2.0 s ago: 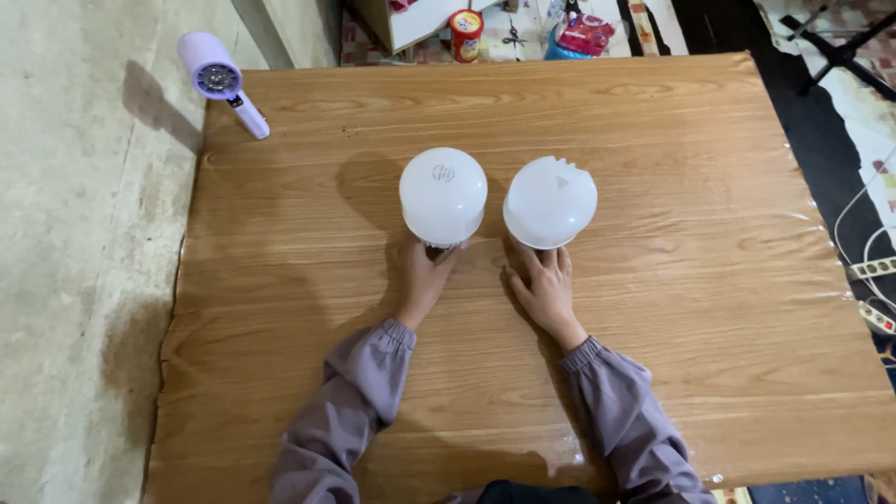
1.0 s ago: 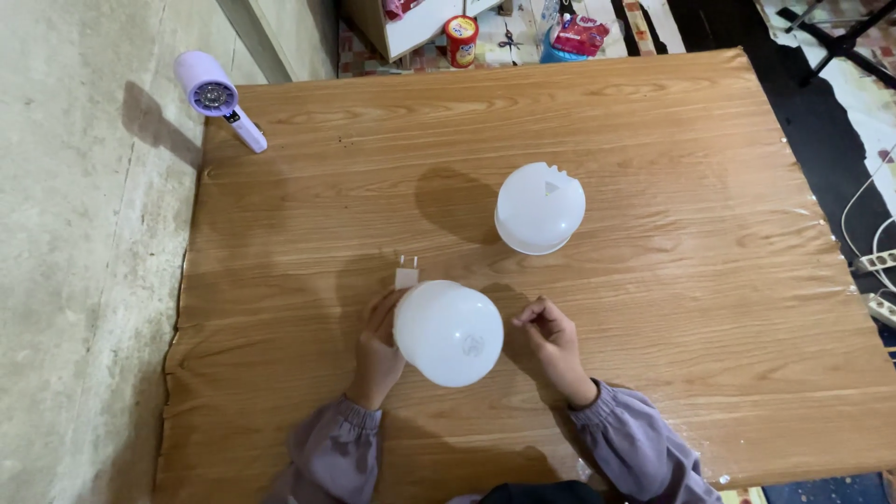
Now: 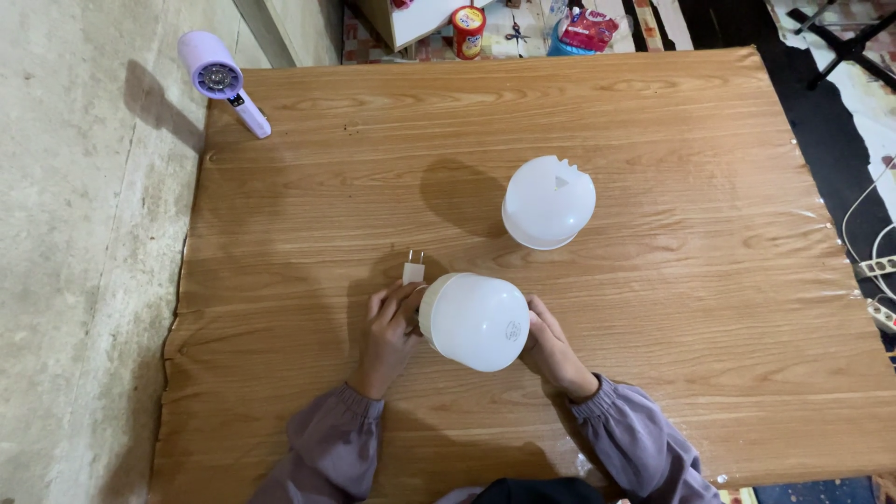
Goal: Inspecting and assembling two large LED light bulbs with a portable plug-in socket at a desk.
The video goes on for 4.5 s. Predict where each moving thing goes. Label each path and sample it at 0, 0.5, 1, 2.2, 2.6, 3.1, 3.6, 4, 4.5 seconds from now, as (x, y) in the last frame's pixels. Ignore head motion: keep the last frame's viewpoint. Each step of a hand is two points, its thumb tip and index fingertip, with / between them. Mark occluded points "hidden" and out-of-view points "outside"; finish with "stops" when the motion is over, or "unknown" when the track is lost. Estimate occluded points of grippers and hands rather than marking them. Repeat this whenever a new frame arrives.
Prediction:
large white LED bulb with silver screw base: (473, 321) (478, 327) (481, 329) (497, 327) (499, 330) (494, 334) (496, 335) (490, 321) (493, 320)
white plug-in socket with red interior: (414, 284) (410, 288) (409, 293) (417, 306) (417, 321) (411, 324) stops
left hand: (430, 325)/(425, 289) (416, 319)/(426, 288) (412, 315)/(424, 289) (430, 329)/(425, 301) (429, 330)/(422, 306) (422, 334)/(416, 314) (427, 333)/(416, 311) (422, 325)/(412, 308) (420, 330)/(415, 310)
right hand: (530, 312)/(505, 303) (561, 319)/(505, 296) (542, 328)/(497, 297) (564, 320)/(507, 289) (563, 313)/(512, 300) (560, 335)/(520, 266) (557, 345)/(512, 277) (552, 323)/(511, 291) (555, 332)/(508, 274)

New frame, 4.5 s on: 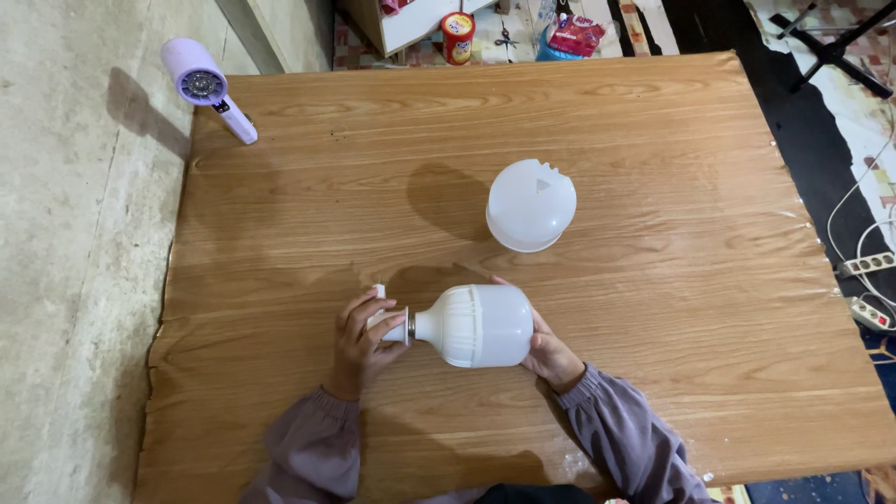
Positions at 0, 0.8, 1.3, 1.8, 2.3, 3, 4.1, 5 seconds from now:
large white LED bulb with silver screw base: (477, 326) (482, 327) (477, 328) (471, 328) (466, 334) (546, 307) (569, 295) (573, 292)
white plug-in socket with red interior: (393, 325) (394, 331) (389, 329) (384, 325) (366, 328) (300, 290) (313, 271) (421, 234)
left hand: (405, 336)/(399, 317) (409, 345)/(391, 316) (408, 354)/(384, 304) (396, 330)/(390, 298) (348, 302)/(379, 294) (290, 279)/(318, 263) (295, 277)/(312, 262) (437, 244)/(411, 222)
right hand: (537, 338)/(493, 279) (542, 343)/(497, 281) (532, 349)/(496, 280) (522, 355)/(496, 280) (515, 366)/(492, 287) (599, 287)/(522, 271) (571, 283)/(527, 267) (573, 281)/(530, 268)

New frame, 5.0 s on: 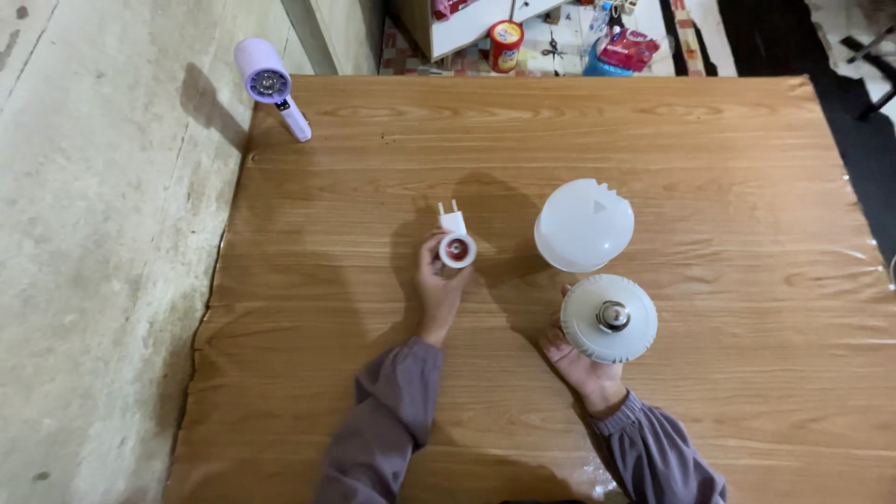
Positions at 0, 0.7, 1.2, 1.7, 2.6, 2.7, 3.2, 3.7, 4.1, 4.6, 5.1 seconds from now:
large white LED bulb with silver screw base: (609, 318) (614, 316) (619, 310) (678, 289) (563, 358) (546, 363) (529, 358) (435, 288) (350, 260) (366, 259) (373, 260)
white plug-in socket with red interior: (456, 245) (488, 232) (470, 234) (467, 237) (475, 240) stops
left hand: (472, 256)/(447, 233) (497, 250)/(478, 217) (483, 254)/(461, 220) (473, 253)/(459, 227) (466, 359)/(467, 298) (453, 386)/(465, 314) (482, 384)/(489, 334) (386, 316)/(414, 293) (344, 302)/(311, 279) (383, 299)/(353, 272) (394, 301)/(372, 274)
right hand: (610, 306)/(565, 288) (605, 303)/(567, 287) (619, 299)/(581, 281) (741, 287)/(680, 252) (643, 334)/(560, 303) (617, 346)/(548, 308) (618, 345)/(542, 307) (631, 322)/(569, 291) (628, 296)/(637, 267) (580, 264)/(612, 219) (560, 263)/(567, 242)

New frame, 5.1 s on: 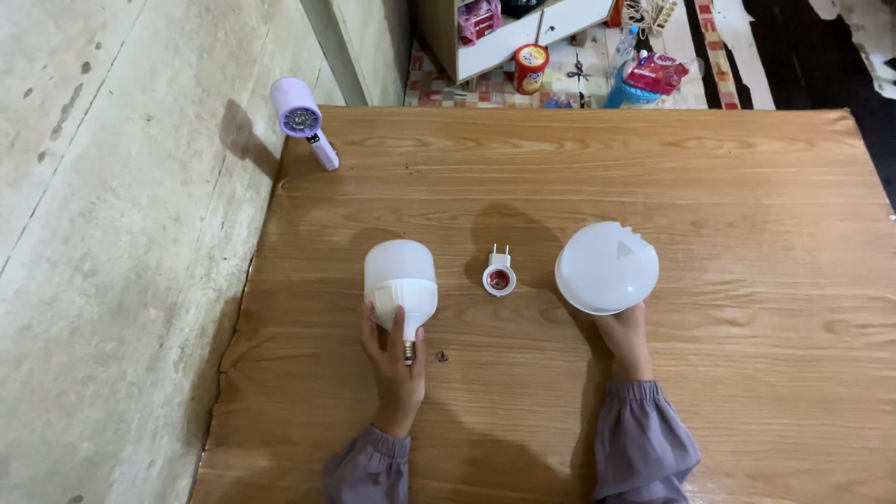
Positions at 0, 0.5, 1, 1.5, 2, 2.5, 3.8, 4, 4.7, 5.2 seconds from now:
large white LED bulb with red screw base: (606, 267) (598, 270) (621, 264) (581, 321) (548, 308) (604, 325) (616, 319) (632, 330) (719, 328) (692, 305)
white plug-in socket with white interior: hidden hidden hidden hidden (615, 273) (625, 263) (598, 256) stops
left hand: (420, 332)/(400, 306) (433, 334)/(419, 308) (468, 355)/(436, 345) (635, 374)/(580, 290) (598, 340)/(576, 301) (594, 379)/(573, 301) (577, 321)/(585, 301) (599, 334)/(598, 300) (533, 301)/(529, 277) (512, 287)/(492, 265)
right hand: (590, 296)/(598, 274) (599, 296)/(601, 280) (599, 296)/(613, 259) (591, 317)/(585, 299) (612, 287)/(623, 262) (618, 278)/(637, 251) (669, 293)/(664, 264) (687, 348)/(659, 275) (767, 319)/(762, 302) (803, 320)/(863, 305)

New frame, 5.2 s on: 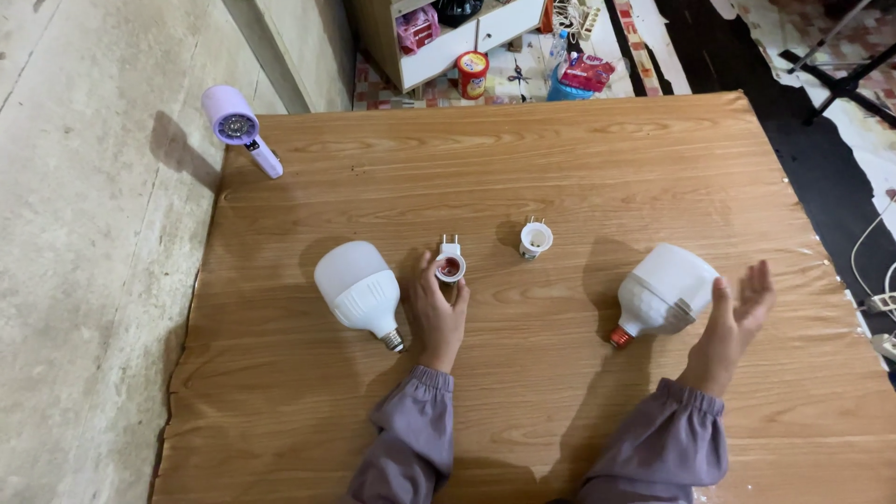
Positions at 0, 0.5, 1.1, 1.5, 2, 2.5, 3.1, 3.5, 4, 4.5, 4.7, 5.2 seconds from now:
large white LED bulb with silver screw base: (358, 288) (358, 288) (358, 288) (358, 288) (358, 288) (358, 288) (358, 288) (358, 288) (370, 306) (422, 300) (431, 302) (416, 299)
white plug-in socket with red interior: (449, 263) (451, 267) (447, 265) (459, 267) (459, 245) (463, 247) (460, 255) stops
left hand: (462, 280)/(441, 260) (465, 281)/(453, 275) (459, 276)/(428, 256) (472, 279)/(452, 257) (475, 257)/(452, 233) (480, 269)/(448, 223) (492, 291)/(420, 240) (397, 281)/(305, 235) (394, 292)/(323, 250) (438, 324)/(377, 245) (451, 332)/(395, 260) (436, 340)/(383, 255)
right hand: (717, 280)/(763, 262) (543, 256)/(554, 241) (525, 262)/(545, 248) (526, 254)/(559, 226) (516, 257)/(542, 213) (524, 255)/(545, 206) (536, 266)/(558, 199) (525, 259)/(573, 224) (476, 305)/(508, 269) (452, 385)/(431, 375) (457, 363)/(446, 358) (454, 364)/(450, 343)

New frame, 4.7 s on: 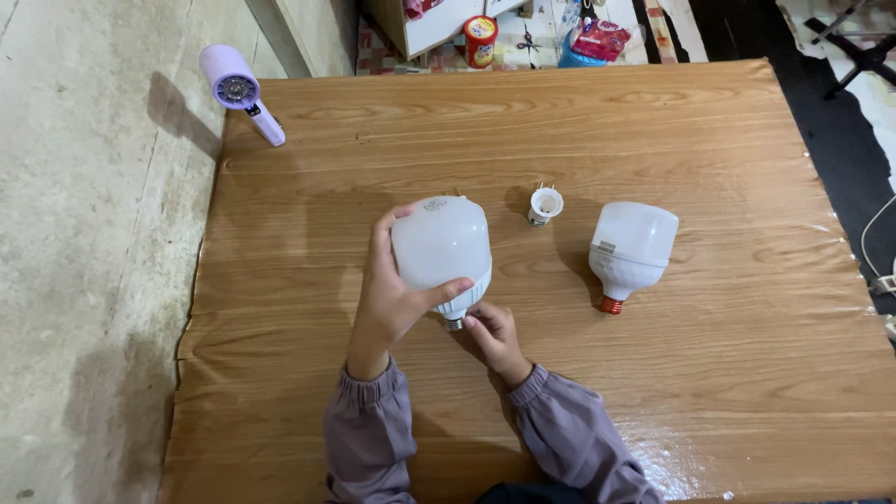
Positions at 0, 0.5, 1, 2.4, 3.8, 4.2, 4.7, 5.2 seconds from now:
large white LED bulb with silver screw base: (442, 255) (427, 252) (424, 265) (497, 324) (482, 411) stops
large white LED bulb with red screw base: (631, 251) (631, 251) (631, 251) (631, 251) (522, 289) (524, 282) (492, 279) (506, 278)
left hand: (465, 280)/(408, 208) (449, 288)/(396, 202) (432, 294)/(395, 225) (480, 344)/(485, 264) (487, 282)/(499, 230) (482, 268)/(494, 223) (458, 255)/(459, 214) (406, 261)/(425, 223)
right hand: (466, 317)/(455, 313) (463, 318)/(460, 298) (469, 303)/(471, 283) (603, 254)/(700, 237) (492, 322)/(552, 318) (494, 312)/(575, 312) (546, 292)/(521, 295) (532, 282)/(516, 270)

